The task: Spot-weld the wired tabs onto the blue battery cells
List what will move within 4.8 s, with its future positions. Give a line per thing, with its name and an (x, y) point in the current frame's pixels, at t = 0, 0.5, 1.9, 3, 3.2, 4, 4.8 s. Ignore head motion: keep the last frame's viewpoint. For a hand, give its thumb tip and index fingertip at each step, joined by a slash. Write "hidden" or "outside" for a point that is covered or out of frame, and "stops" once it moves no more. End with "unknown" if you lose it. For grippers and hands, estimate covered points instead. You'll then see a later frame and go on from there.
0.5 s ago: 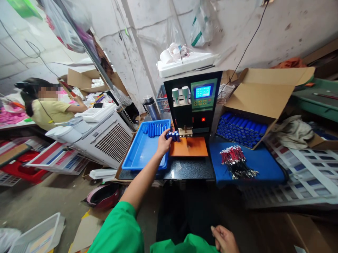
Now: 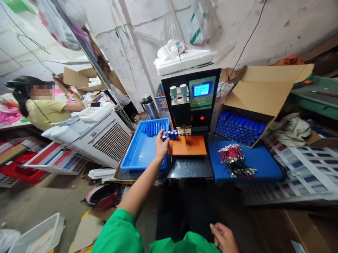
red and black wired tab: hidden hidden hidden (231, 131) (235, 127) (210, 147) (191, 155)
left hand: (170, 137)/(164, 128) (172, 137)/(165, 129) (183, 164)/(182, 157) (186, 165)/(186, 161) (186, 164)/(186, 161) (209, 153)/(208, 154) (188, 152)/(186, 152)
right hand: (211, 223)/(214, 236) (211, 223)/(214, 236) (233, 178)/(233, 183) (231, 128)/(232, 133) (236, 123)/(236, 127) (216, 136)/(214, 140) (194, 153)/(195, 156)

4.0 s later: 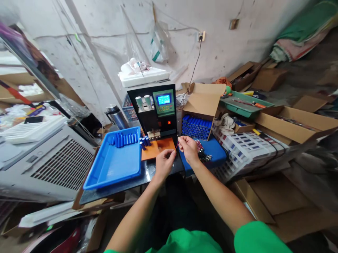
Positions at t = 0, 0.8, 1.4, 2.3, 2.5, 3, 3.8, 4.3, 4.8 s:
blue battery cell: (143, 144) (143, 144) (153, 148) (155, 145) (155, 144) (155, 145) (155, 145) (154, 145) (160, 147)
red and black wired tab: (177, 146) (163, 158) (168, 149) (160, 143) (160, 143) (159, 143) (159, 144) (160, 144) (164, 146)
left hand: (176, 151)/(176, 153) (160, 156)/(159, 156) (157, 148)/(157, 146) (159, 147)/(159, 144) (159, 147)/(159, 144) (159, 147)/(158, 143) (159, 147)/(158, 144) (158, 147)/(158, 145) (156, 154)/(156, 151)
right hand: (179, 137)/(179, 141) (166, 155)/(167, 158) (167, 146)/(170, 149) (158, 141)/(159, 143) (158, 141)/(159, 143) (158, 141)/(159, 143) (158, 141)/(159, 144) (161, 144)/(161, 146) (162, 144)/(164, 148)

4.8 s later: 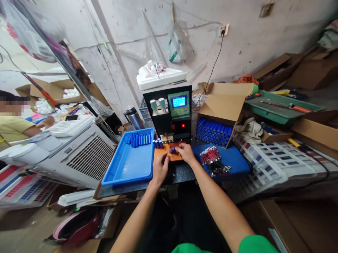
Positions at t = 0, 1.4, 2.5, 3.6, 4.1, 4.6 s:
blue battery cell: (172, 150) (168, 160) (170, 163) (169, 149) stops
red and black wired tab: (177, 149) (176, 165) (178, 162) (180, 148) (175, 146) (173, 145)
left hand: (168, 156)/(168, 153) (170, 161)/(169, 154) (171, 161)/(168, 157) (174, 150)/(173, 150) (174, 149)/(173, 149) (172, 149)/(172, 147)
right hand: (175, 146)/(176, 150) (175, 163)/(179, 165) (180, 160)/(182, 162) (179, 143)/(181, 146) (176, 142)/(178, 146) (172, 143)/(172, 146)

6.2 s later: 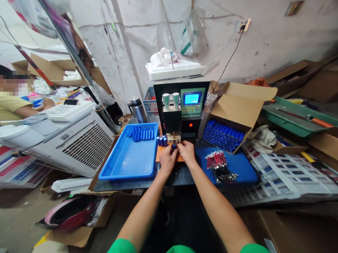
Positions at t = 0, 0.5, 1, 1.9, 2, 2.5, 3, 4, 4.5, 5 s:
blue battery cell: (174, 147) (174, 147) (174, 147) (192, 146) (201, 140) (205, 129) (209, 120) hidden hidden hidden
red and black wired tab: hidden (178, 144) (186, 145) (204, 146) (212, 141) hidden hidden hidden hidden hidden
left hand: (177, 148)/(176, 146) (177, 148)/(176, 146) (177, 149)/(176, 145) (195, 148)/(192, 140) (202, 142)/(199, 135) (214, 122)/(217, 117) (211, 129)/(217, 116) (156, 155)/(157, 152) stops

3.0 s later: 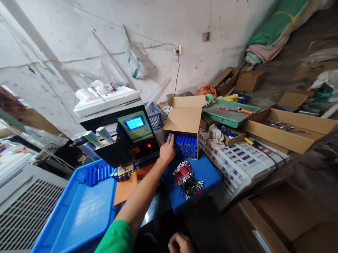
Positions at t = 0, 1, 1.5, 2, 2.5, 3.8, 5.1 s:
red and black wired tab: hidden hidden hidden (186, 161) (183, 164) (191, 160) (145, 208)
left hand: (173, 146)/(174, 133) (109, 207)/(113, 201) (104, 208)/(110, 202) (107, 206)/(110, 200) (110, 207)/(112, 200) (110, 206)/(113, 201) (139, 214)/(144, 214)
right hand: (168, 243)/(170, 246) (189, 197)/(190, 196) (193, 170)/(193, 168) (187, 159)/(186, 161) (184, 160)/(184, 163) (192, 148)/(195, 151) (147, 191)/(151, 188)

